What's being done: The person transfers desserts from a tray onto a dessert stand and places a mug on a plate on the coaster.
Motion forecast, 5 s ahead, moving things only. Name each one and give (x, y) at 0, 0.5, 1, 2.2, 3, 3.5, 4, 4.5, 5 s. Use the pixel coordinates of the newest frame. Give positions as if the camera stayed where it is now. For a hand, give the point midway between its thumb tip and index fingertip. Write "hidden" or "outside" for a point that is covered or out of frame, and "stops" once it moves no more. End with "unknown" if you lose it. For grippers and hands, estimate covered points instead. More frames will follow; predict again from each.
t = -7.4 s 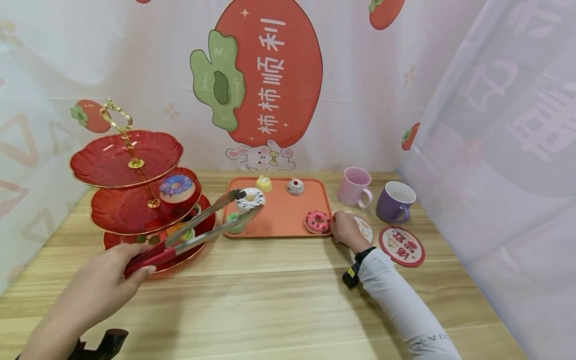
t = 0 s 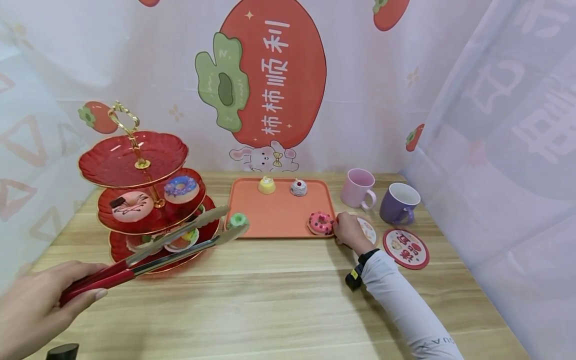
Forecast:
red-handled metal tongs: (155, 260) (183, 254) (207, 251) (256, 243) (270, 239) (278, 236) stops
left hand: (100, 285) (138, 273) (166, 267) (218, 257) (238, 251) stops

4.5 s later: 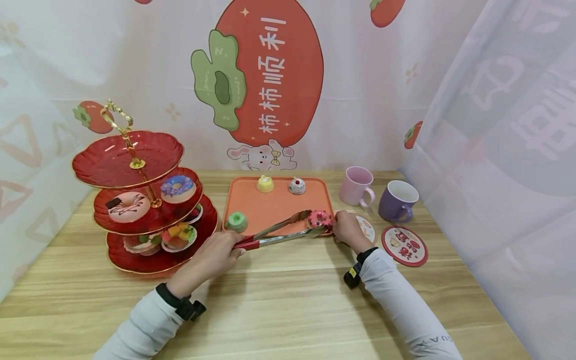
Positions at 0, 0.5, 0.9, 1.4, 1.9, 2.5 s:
red-handled metal tongs: (276, 235) (276, 234) (266, 234) (251, 237) (229, 241) (208, 246)
pink donut with sprinkles: (320, 220) (320, 219) (315, 217) (300, 217) (290, 216) (276, 218)
left hand: (240, 250) (239, 250) (232, 250) (211, 254) (191, 261) (165, 268)

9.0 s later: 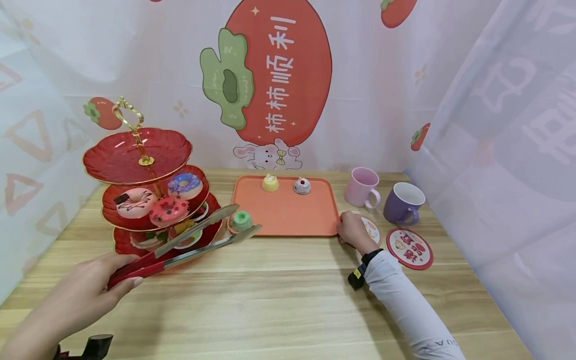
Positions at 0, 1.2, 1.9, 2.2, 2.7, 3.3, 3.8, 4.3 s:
red-handled metal tongs: (182, 252) (194, 243) (199, 241) (198, 240) (199, 240) (195, 237) (186, 228) (176, 221)
small green cake: (241, 220) (241, 220) (241, 220) (242, 221) (244, 221) (245, 218) (246, 205) (240, 191)
left hand: (135, 276) (157, 261) (160, 261) (160, 261) (160, 261) (152, 258) (142, 254) (125, 251)

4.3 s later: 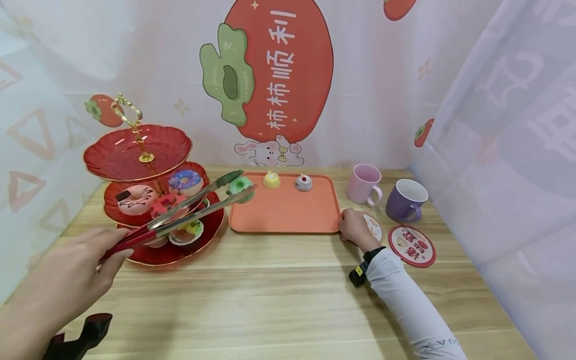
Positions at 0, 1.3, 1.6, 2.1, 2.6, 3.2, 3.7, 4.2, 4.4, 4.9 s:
red-handled metal tongs: (176, 218) (122, 177) (118, 179) (111, 184) (105, 188) (107, 189) (116, 191) (126, 186) (140, 185) (165, 190)
small green cake: (240, 188) (191, 127) (186, 129) (176, 134) (167, 139) (164, 144) stops
left hand: (125, 248) (62, 209) unknown

